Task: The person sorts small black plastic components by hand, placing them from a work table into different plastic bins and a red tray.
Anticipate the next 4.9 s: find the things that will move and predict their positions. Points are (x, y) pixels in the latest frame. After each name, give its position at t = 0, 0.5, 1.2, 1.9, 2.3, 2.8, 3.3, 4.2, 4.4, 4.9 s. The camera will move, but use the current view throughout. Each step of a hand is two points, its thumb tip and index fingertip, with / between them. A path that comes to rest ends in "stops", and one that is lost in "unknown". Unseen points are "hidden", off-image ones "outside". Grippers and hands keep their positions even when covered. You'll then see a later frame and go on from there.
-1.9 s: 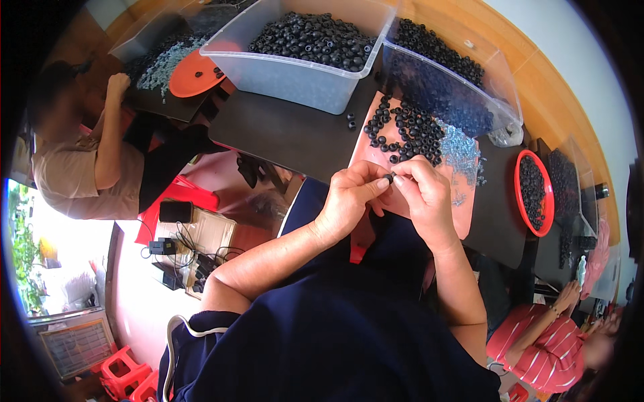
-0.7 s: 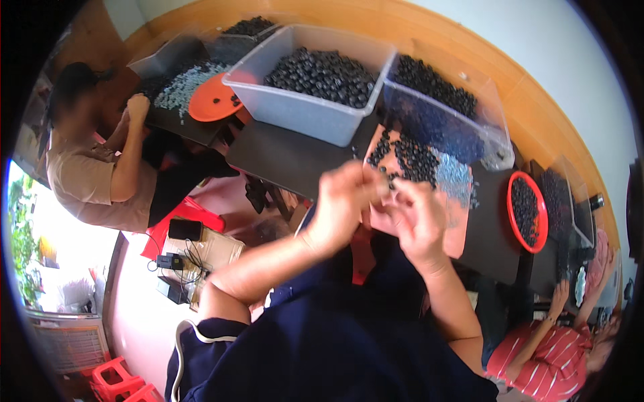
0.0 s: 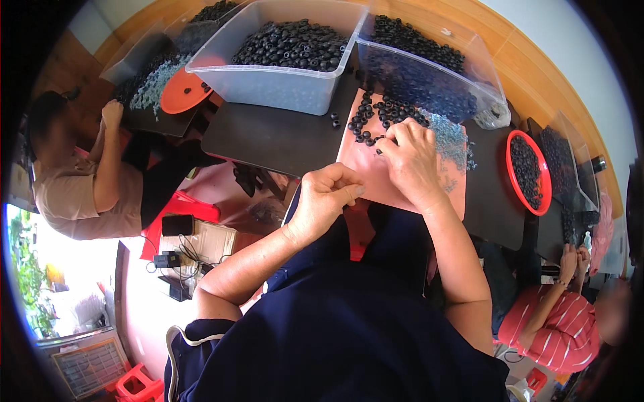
small black plastic wheel: (379, 151) (373, 192) (382, 211) (380, 214) (380, 205) (381, 184) (387, 175) (381, 179) (374, 162) (375, 163)
left hand: (360, 185)/(359, 183) (369, 191)/(374, 194) (377, 210)/(384, 210) (376, 214)/(380, 215) (376, 205)/(381, 207) (377, 184)/(381, 186) (383, 174)/(386, 177) (377, 177)/(381, 180) (371, 163)/(375, 166) (374, 168)/(375, 166)
right hand: (390, 153)/(384, 149) (377, 200)/(383, 187) (430, 179)/(430, 172) (420, 177)/(422, 173) (417, 174)/(418, 170) (421, 178)/(417, 172) (404, 177)/(400, 169) (389, 182)/(384, 169) (403, 146)/(398, 140) (388, 140)/(382, 133)

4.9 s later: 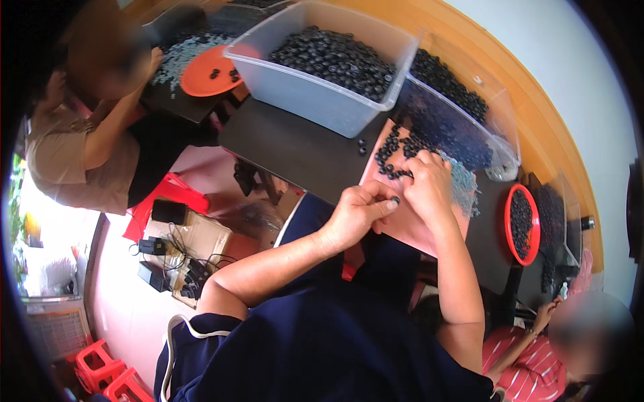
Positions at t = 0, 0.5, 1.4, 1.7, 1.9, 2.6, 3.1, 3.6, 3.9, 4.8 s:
small black plastic wheel: (395, 200) (397, 194) (390, 174) (388, 177) (389, 177) (389, 181) (392, 187) (400, 196) stops
small black plastic cap: hidden (416, 182) hidden hidden hidden hidden hidden hidden hidden (408, 203)
left hand: (394, 204)/(394, 202) (394, 194)/(397, 196) (386, 173)/(387, 178) (382, 175)/(384, 180) (383, 177)/(384, 182) (384, 180)/(387, 184) (388, 186)/(391, 188) (397, 198)/(400, 198) stops
right hand: (408, 178)/(404, 169) (417, 184)/(418, 181) (371, 220)/(373, 216) (369, 221)/(371, 215) (367, 224)/(370, 217) (367, 228)/(370, 223) (374, 229)/(377, 225) (418, 208)/(417, 202) (417, 206)/(416, 200) (411, 204)/(409, 200)

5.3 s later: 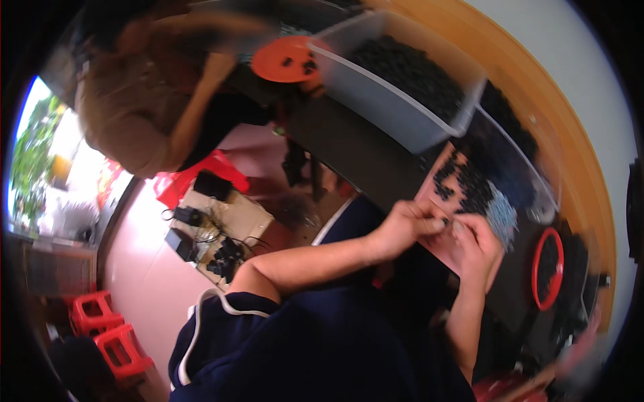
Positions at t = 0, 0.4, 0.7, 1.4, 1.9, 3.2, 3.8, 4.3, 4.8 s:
small black plastic wheel: (445, 221) (444, 216) (438, 208) (437, 208) (438, 200) (435, 213) (440, 228) stops
small black plastic cap: (456, 221) (458, 218) (450, 226) hidden hidden (452, 217) (445, 227) stops
left hand: (442, 224)/(445, 223) (440, 217)/(443, 218) (433, 206)/(440, 209) (431, 204)/(437, 208) (432, 198)/(436, 202) (430, 212)/(437, 213) (437, 227)/(438, 227) stops
right hand: (458, 226)/(458, 222) (457, 221)/(458, 216) (453, 229)/(456, 224) (443, 231)/(443, 226) (449, 231)/(451, 227) (455, 222)/(457, 218) (450, 229)/(450, 227) (450, 227)/(450, 226) (452, 230)/(455, 230)

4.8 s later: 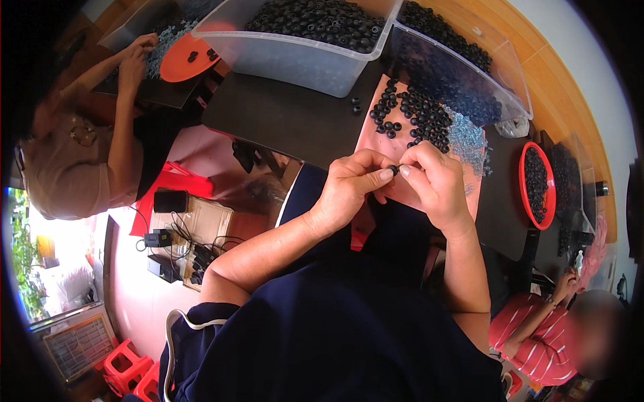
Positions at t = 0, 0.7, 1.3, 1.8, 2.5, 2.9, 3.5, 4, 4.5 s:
small black plastic wheel: (356, 110) (356, 110) (356, 110) (356, 110) (356, 110) (361, 127) (368, 154) (373, 176) (389, 172)
left hand: (390, 170)/(393, 172) (388, 168)/(392, 171) (386, 170)/(391, 170) (387, 176)/(391, 175) (345, 37)/(337, 16) (345, 165)/(344, 162) (341, 154)/(342, 149) (367, 171)/(374, 179) (390, 172)/(394, 176)
right hand: (406, 168)/(410, 167) (403, 167)/(404, 164) (401, 173)/(398, 164) (393, 178)/(394, 170) (381, 124)/(386, 117) (359, 114)/(366, 105) (360, 118)/(361, 108) (378, 183)/(388, 177) (434, 185)/(441, 179)

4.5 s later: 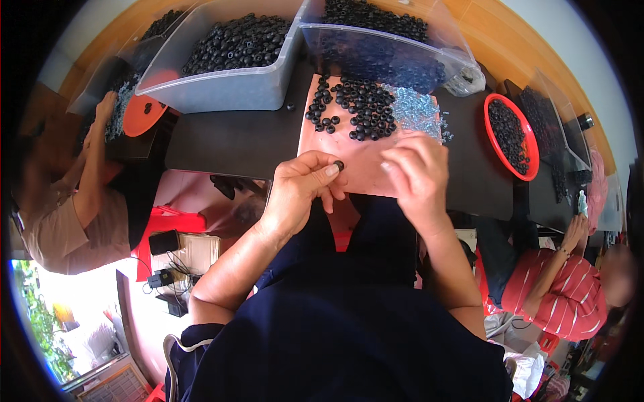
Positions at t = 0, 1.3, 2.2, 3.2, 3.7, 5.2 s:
small black plastic wheel: (339, 166) (350, 170) (353, 172) (345, 150) (347, 156) (312, 124)
left hand: (335, 166)/(342, 169) (343, 172)/(349, 173) (343, 172)/(350, 175) (334, 148)/(342, 154) (340, 158)/(346, 160) (296, 126)/(311, 126)
right hand: (385, 167)/(388, 159) (361, 169)/(359, 165) (355, 171)/(358, 167) (347, 153)/(346, 144) (351, 106)/(342, 100) (313, 177)/(310, 173)

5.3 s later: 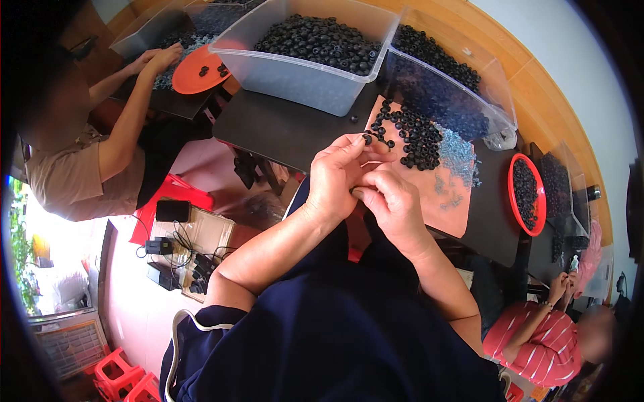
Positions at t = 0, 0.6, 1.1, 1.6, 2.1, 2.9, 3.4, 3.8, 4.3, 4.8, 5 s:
small black plastic wheel: (366, 140) (375, 157) (381, 172) (383, 175) (382, 175) (381, 176) (380, 175) (377, 177) (385, 188) (385, 192) (386, 193)
left hand: (358, 138)/(370, 143) (366, 155)/(374, 155) (377, 173)/(385, 172) (378, 178)/(384, 178) (376, 176)/(384, 177) (377, 177)/(383, 180) (372, 172)/(379, 174) (372, 175)/(378, 180) (380, 188)/(385, 190) (380, 189)/(382, 194) (384, 193)/(386, 197)
right hand: (363, 189)/(365, 184) (383, 181)/(384, 177) (391, 169)/(388, 166) (390, 175)/(389, 168) (391, 175)/(389, 167) (393, 175)/(391, 169) (380, 181)/(383, 170) (378, 181)/(384, 180) (389, 192)/(391, 181) (384, 195)/(386, 187) (385, 194)/(389, 188)

